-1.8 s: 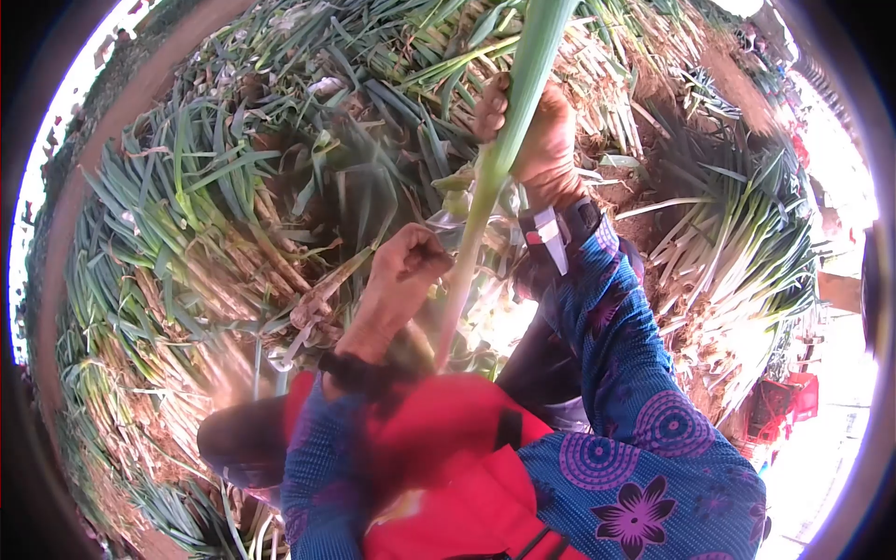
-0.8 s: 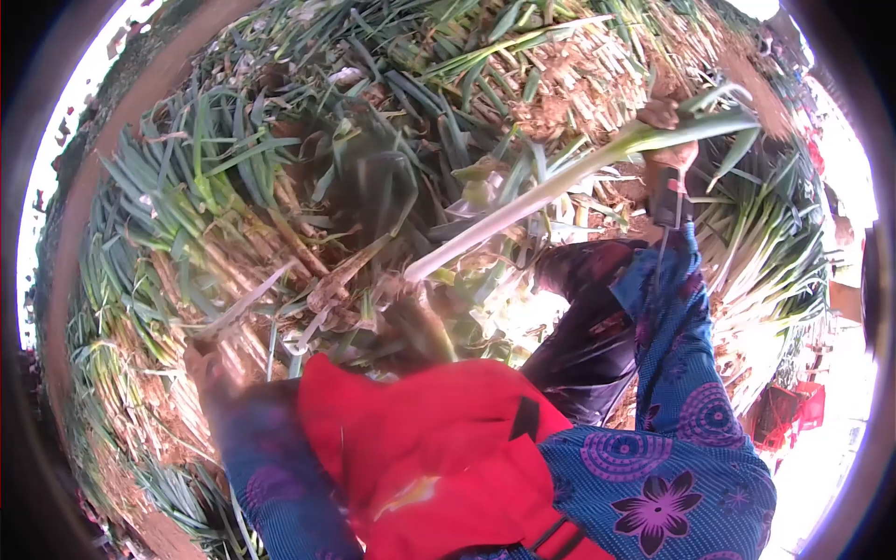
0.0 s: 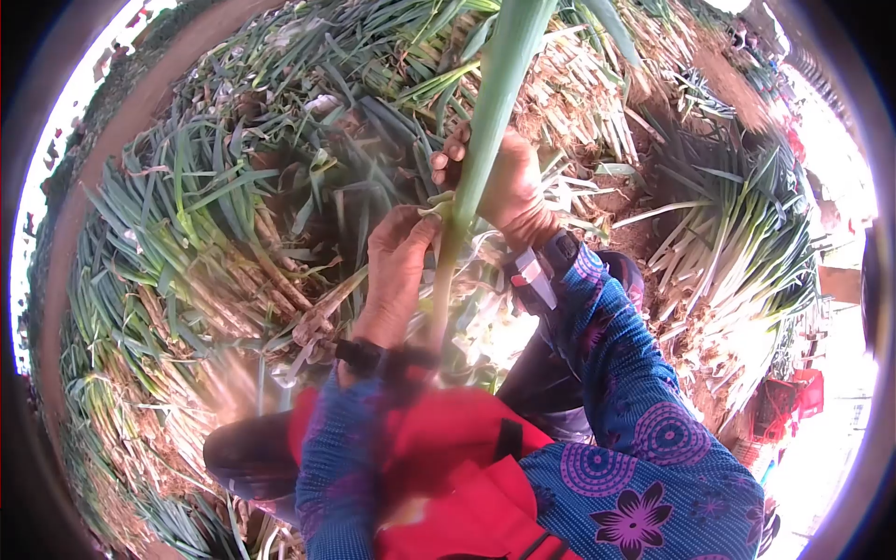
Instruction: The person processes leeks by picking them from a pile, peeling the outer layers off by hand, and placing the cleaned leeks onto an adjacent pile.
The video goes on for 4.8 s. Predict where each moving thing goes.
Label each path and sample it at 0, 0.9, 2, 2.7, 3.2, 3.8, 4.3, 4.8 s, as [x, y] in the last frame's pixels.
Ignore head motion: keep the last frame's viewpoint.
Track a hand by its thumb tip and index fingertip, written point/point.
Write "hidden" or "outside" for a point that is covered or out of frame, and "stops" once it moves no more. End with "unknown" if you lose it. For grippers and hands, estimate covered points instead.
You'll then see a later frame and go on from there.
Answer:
long white-stemmed leek: [466, 203] [472, 206] [540, 207] [535, 218] [527, 219] [520, 202] [505, 211] [500, 212]
long green leek leaf with white sheath: [437, 210] [301, 263] [266, 281] [403, 247] stops
left hand: [435, 219]/[435, 220] [326, 297]/[311, 282] [253, 282]/[253, 275] [427, 328]/[432, 320] [422, 335]/[430, 328] [427, 308]/[423, 301] [369, 298]/[362, 304] [369, 332]/[377, 318]
right hand: [498, 117]/[468, 136] [524, 110]/[517, 122] [661, 124]/[648, 134] [652, 112]/[639, 120] [643, 105]/[630, 114] [637, 105]/[623, 111] [629, 106]/[617, 113] [638, 104]/[619, 106]

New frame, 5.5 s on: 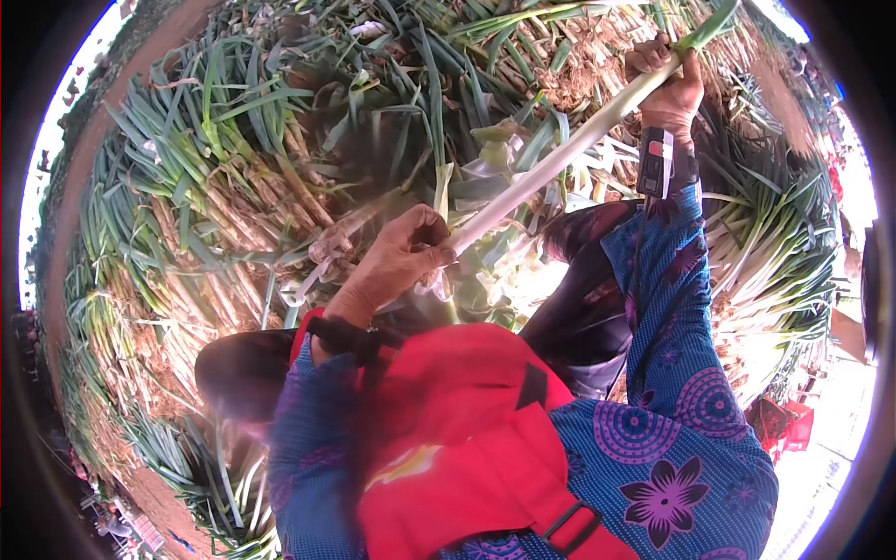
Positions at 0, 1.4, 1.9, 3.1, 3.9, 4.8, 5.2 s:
long white-stemmed leek: [581, 140] [553, 133] [545, 124] [539, 123] [537, 124] [546, 77] [461, 73]
left hand: [452, 253]/[443, 240] [438, 259]/[425, 247] [430, 242]/[420, 228] [462, 265]/[449, 249] [445, 254]/[451, 237] [438, 219]/[434, 200] [327, 257]/[317, 240]
right hand: [693, 50]/[666, 43] [659, 30]/[635, 34] [653, 33]/[633, 46] [649, 10]/[629, 9] [641, 28]/[625, 35] [630, 29]/[595, 20] [511, 21]/[470, 27]

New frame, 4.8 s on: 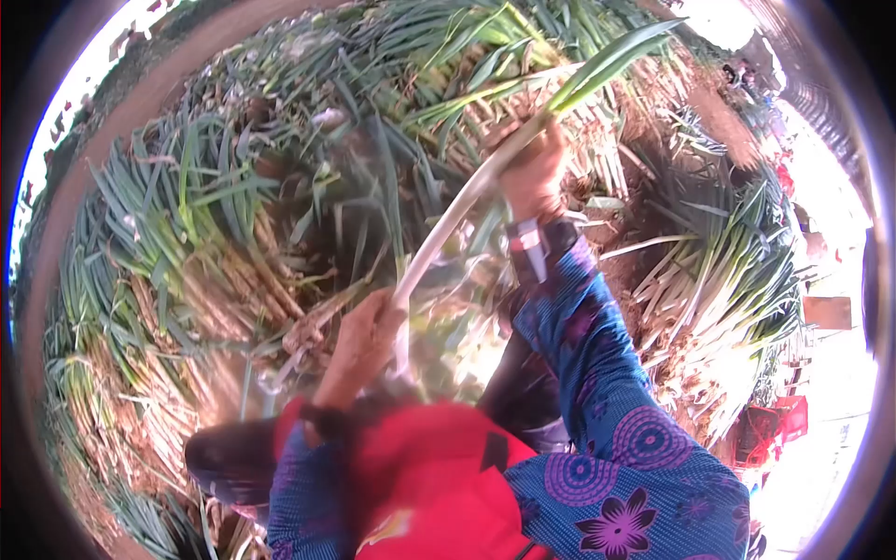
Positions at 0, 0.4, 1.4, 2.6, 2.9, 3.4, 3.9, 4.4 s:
long white-stemmed leek: [483, 178] [410, 186] [140, 511] hidden hidden hidden hidden hidden
withered brownish leek peelings: [311, 328] [311, 328] [311, 328] [311, 328] [311, 328] [306, 330] [416, 318] hidden
left hand: [400, 315]/[395, 298] [306, 352]/[297, 337] [271, 546]/[264, 541] [188, 510]/[180, 500] [110, 393]/[112, 370] [176, 276]/[182, 269] [165, 285]/[168, 277] [149, 294]/[153, 286]
right hand: [557, 115]/[526, 113] [451, 132]/[417, 138] [109, 497]/[105, 482] [303, 284]/[300, 287] [391, 265]/[384, 276] [298, 309]/[302, 298] [418, 307]/[423, 302] [284, 308]/[296, 313]

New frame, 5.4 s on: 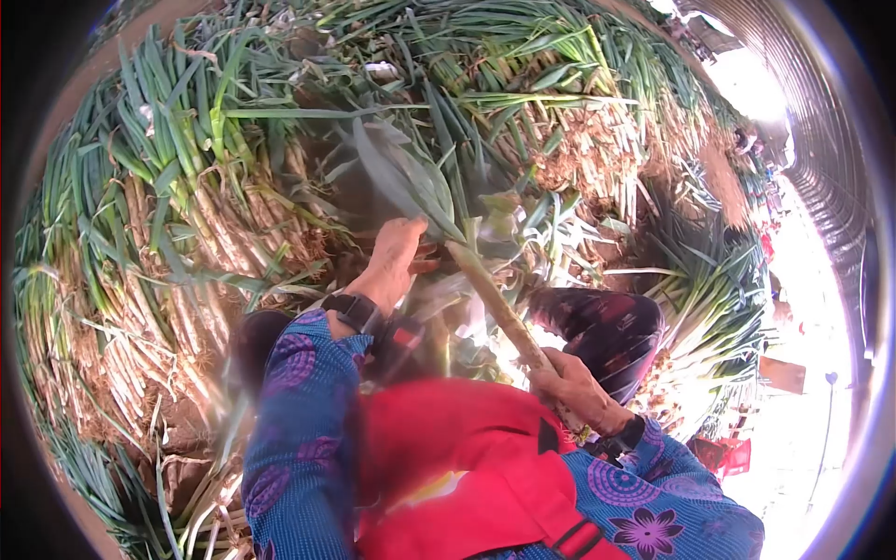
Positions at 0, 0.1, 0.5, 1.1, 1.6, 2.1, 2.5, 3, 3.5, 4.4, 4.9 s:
leek with brownish stem and fanned leaves: [462, 255] [473, 252] [454, 213] [409, 174] [396, 216] [431, 204] [433, 194] [413, 200] [354, 215] [371, 210] [317, 220]
broad blue-green leek leaf: hidden hidden [373, 109] [294, 58] [374, 93] [350, 145] [240, 205] stops
yellowish outer leek sheath: hidden hidden hidden hidden hidden hidden hidden hidden [380, 186] [456, 254] [481, 288]
left hand: [423, 214]/[423, 224] [436, 213]/[436, 224] [437, 179]/[430, 173] [389, 146]/[375, 130] [442, 208]/[427, 181] [388, 207]/[379, 205] [417, 174]/[402, 174] [421, 200]/[404, 197] [454, 228]/[446, 221] [324, 140]/[334, 150] [258, 132]/[274, 133]
right hand: [532, 376]/[527, 367] [542, 385]/[538, 371] [525, 367]/[526, 348] [479, 325]/[487, 304] [447, 302]/[451, 295] [487, 313]/[484, 314] [499, 327]/[507, 302] [486, 313]/[499, 282] [461, 322]/[463, 296] [449, 297]/[438, 291] [503, 348]/[517, 338]

